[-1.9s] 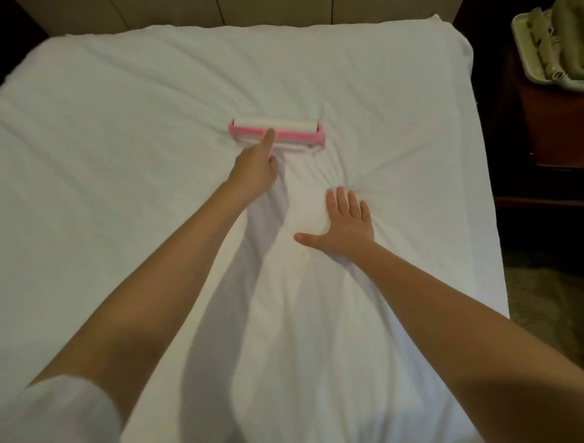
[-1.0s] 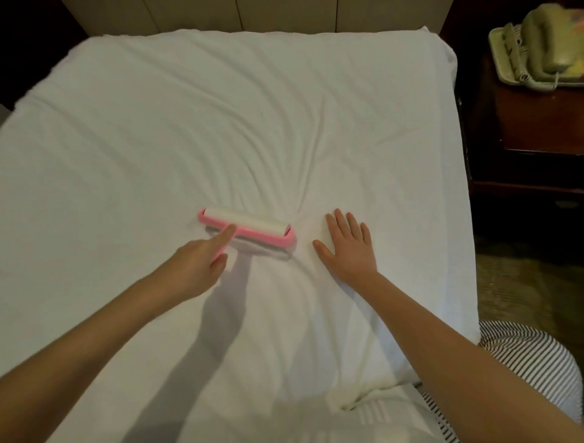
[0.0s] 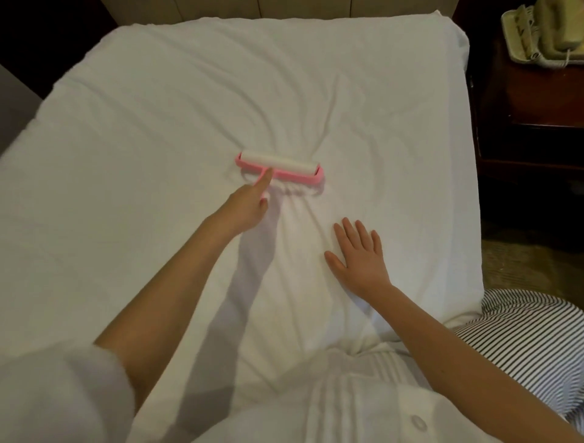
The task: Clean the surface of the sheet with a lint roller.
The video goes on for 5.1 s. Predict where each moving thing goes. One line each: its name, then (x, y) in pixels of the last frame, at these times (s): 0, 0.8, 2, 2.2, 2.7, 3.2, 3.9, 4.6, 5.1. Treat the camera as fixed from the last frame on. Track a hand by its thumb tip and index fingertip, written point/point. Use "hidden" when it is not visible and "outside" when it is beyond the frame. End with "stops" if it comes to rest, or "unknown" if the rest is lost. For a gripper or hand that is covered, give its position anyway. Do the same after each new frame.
pink lint roller: (279, 169) (280, 184) (275, 217) (282, 210) (290, 207) (290, 274) (369, 266) (388, 249) (381, 289)
left hand: (265, 198)/(269, 165) (271, 219)/(271, 182) (263, 252)/(263, 211) (279, 244)/(277, 204) (288, 243)/(284, 204) (280, 322)/(274, 272) (347, 302)/(363, 258) (374, 290)/(386, 245) (371, 338)/(381, 286)
right hand: (330, 253)/(336, 220) (340, 270)/(342, 243) (339, 285)/(340, 248) (344, 286)/(341, 249) (393, 275)/(400, 246) (401, 275)/(405, 247) (445, 276)/(456, 270) (454, 278)/(467, 272) (469, 275)/(476, 277)

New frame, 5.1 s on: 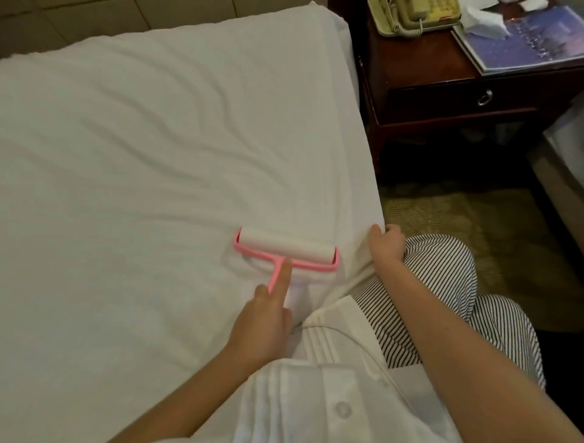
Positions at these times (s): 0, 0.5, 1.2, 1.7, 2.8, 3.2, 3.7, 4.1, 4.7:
pink lint roller: (285, 253) (311, 159) (335, 147) (293, 158) (255, 173) (315, 146) (361, 220) (273, 217) (261, 222)
left hand: (284, 301)/(283, 251) (309, 195)/(312, 157) (322, 178)/(335, 141) (262, 178)/(289, 147) (205, 188)/(242, 160) (292, 165)/(311, 142) (327, 212)/(355, 205) (230, 217)/(259, 201) (219, 226)/(242, 207)
right hand: (374, 225)/(384, 227) (386, 228)/(390, 228) (384, 217)/(383, 221) (369, 161)/(372, 171) (377, 190)/(376, 203) (380, 206)/(380, 211) (394, 214)/(391, 220) (368, 217)/(374, 224) (371, 218)/(384, 222)

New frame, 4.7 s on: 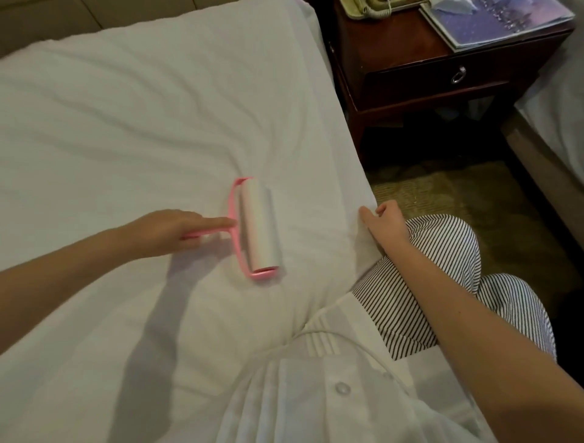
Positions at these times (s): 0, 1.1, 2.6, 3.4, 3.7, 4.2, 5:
pink lint roller: (253, 227) (244, 239) (240, 250) (249, 286) (258, 184) (266, 267) (306, 278)
left hand: (208, 237)/(231, 214) (213, 254)/(227, 218) (240, 288)/(229, 247) (248, 338)/(240, 285) (258, 220)/(252, 181) (267, 315)/(251, 266) (316, 339)/(291, 283)
right hand: (364, 208)/(376, 211) (326, 218)/(329, 201) (309, 241)/(316, 206) (301, 278)/(322, 214) (307, 281)/(323, 217) (305, 281)/(321, 217) (346, 296)/(356, 246)

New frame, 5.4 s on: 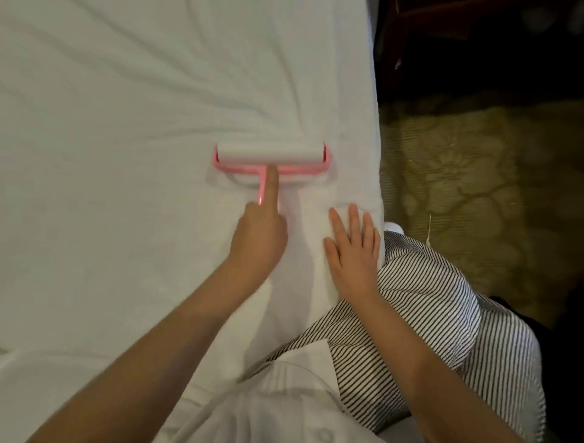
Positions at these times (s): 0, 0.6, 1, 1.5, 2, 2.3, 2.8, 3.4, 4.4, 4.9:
pink lint roller: (271, 160) (277, 185) (280, 229) (261, 315) (279, 261) (194, 323) (158, 203) (167, 199) (182, 254) (191, 193)
left hand: (269, 214)/(265, 161) (275, 233)/(277, 181) (276, 270)/(278, 220) (253, 365)/(250, 311) (270, 304)/(277, 255) (181, 364)/(170, 313) (174, 243)/(148, 205) (183, 244)/(156, 197) (198, 301)/(176, 254) (204, 239)/(188, 190)
right hand: (328, 238)/(340, 207) (373, 228)/(384, 229) (383, 229)/(381, 236) (386, 237)/(391, 228) (339, 275)/(354, 221) (320, 287)/(328, 229) (253, 305)/(280, 243) (252, 310)/(265, 249) (261, 283)/(271, 241) (274, 276)/(279, 241)

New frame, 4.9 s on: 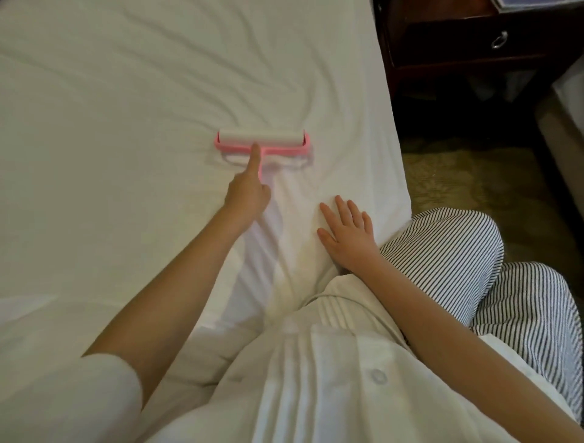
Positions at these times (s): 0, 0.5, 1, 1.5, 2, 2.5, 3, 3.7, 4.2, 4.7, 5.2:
pink lint roller: (262, 143) (263, 208) (276, 207) (300, 117) (302, 168) (300, 213) (330, 139) (313, 211) (351, 121) (377, 124) (359, 182)
left hand: (265, 187)/(257, 143) (263, 258)/(254, 206) (265, 243)/(271, 200) (305, 148)/(302, 111) (299, 208)/(300, 167) (294, 250)/(299, 206) (315, 178)/(328, 137) (300, 253)/(312, 207) (344, 150)/(355, 115) (366, 149)/(382, 120) (347, 219)/(361, 179)
right hand: (321, 227)/(324, 200) (323, 222)/(326, 195) (344, 211)/(353, 189) (346, 216)/(352, 194) (352, 218)/(354, 196) (325, 245)/(367, 199) (372, 227)/(398, 190) (366, 239)/(394, 189) (377, 229)/(397, 203) (372, 236)/(401, 207) (390, 229)/(396, 233)

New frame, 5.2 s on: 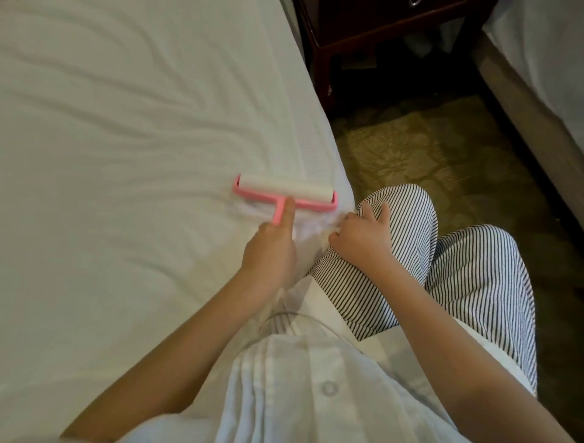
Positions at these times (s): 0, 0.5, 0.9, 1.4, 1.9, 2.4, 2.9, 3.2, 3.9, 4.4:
pink lint roller: (285, 194) (185, 242) (160, 196) (176, 293) (174, 246) (155, 165) (108, 311) (102, 246) (107, 241) (107, 225)
left hand: (282, 234)/(287, 189) (186, 287)/(180, 240) (172, 233)/(156, 194) (185, 336)/(172, 287) (185, 288)/(171, 243) (159, 190)/(146, 154) (105, 348)/(97, 305) (102, 283)/(95, 242) (107, 270)/(102, 234) (116, 257)/(101, 221)
right hand: (333, 229)/(343, 228) (298, 229)/(304, 198) (250, 266)/(248, 225) (251, 266)/(249, 223) (256, 263)/(252, 224) (257, 262)/(255, 224) (222, 280)/(223, 239) (225, 278)/(223, 239) (225, 286)/(222, 244) (213, 298)/(207, 254)

